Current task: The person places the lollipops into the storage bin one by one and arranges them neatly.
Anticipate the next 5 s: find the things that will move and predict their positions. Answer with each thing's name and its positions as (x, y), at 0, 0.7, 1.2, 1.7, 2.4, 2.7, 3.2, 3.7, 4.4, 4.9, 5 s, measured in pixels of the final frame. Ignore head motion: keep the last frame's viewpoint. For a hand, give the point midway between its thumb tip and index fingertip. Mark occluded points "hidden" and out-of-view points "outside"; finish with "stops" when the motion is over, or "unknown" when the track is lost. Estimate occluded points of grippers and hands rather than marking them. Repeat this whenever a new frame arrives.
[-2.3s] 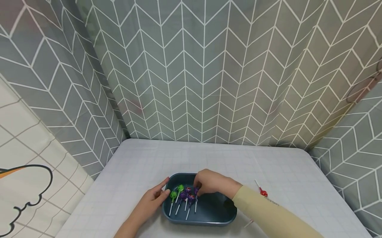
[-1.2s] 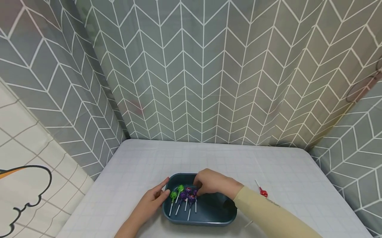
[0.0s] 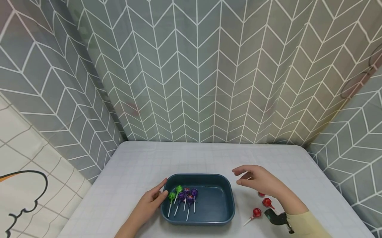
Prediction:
red lollipop: (268, 203) (268, 203) (268, 203) (269, 202) (267, 198) (268, 195) (269, 195) (268, 194) (262, 189) (248, 181) (243, 181)
right hand: (234, 179) (262, 189) (267, 198) (264, 207) (263, 201) (263, 195) (263, 197) (263, 196) (259, 190) (244, 182) (241, 182)

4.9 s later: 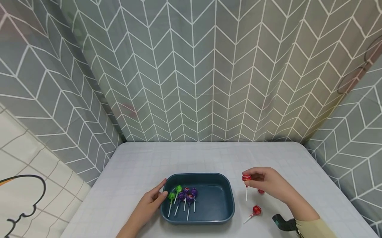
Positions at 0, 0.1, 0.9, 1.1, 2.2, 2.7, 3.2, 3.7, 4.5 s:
red lollipop: (247, 179) (242, 179) (215, 185) (211, 188) (200, 200) stops
right hand: (243, 181) (240, 180) (213, 186) (208, 190) (197, 202) (197, 203) (197, 203) (199, 196) (233, 182)

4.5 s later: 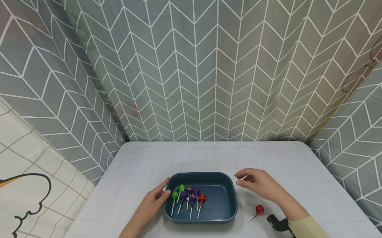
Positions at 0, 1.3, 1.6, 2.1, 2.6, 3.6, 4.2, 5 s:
red lollipop: hidden (264, 186) (264, 187) (265, 187) (266, 183) (269, 183) (267, 181) (234, 177)
right hand: (236, 182) (264, 189) (263, 191) (264, 191) (266, 185) (267, 183) (264, 181) (232, 178)

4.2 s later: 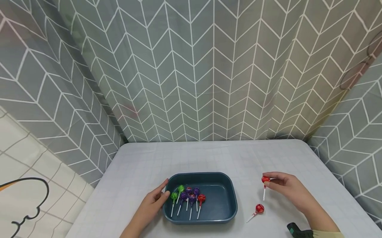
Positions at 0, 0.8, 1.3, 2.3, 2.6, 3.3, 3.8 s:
red lollipop: (266, 180) (232, 176) (215, 180) (208, 190) (208, 191) stops
right hand: (263, 180) (231, 177) (214, 181) (207, 193) stops

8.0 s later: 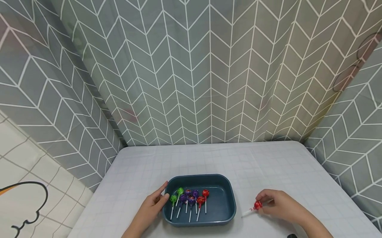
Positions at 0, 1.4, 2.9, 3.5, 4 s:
red lollipop: (257, 206) (255, 188) (209, 190) (208, 195) (207, 199)
right hand: (258, 209) (253, 190) (210, 193) (208, 199) (208, 203)

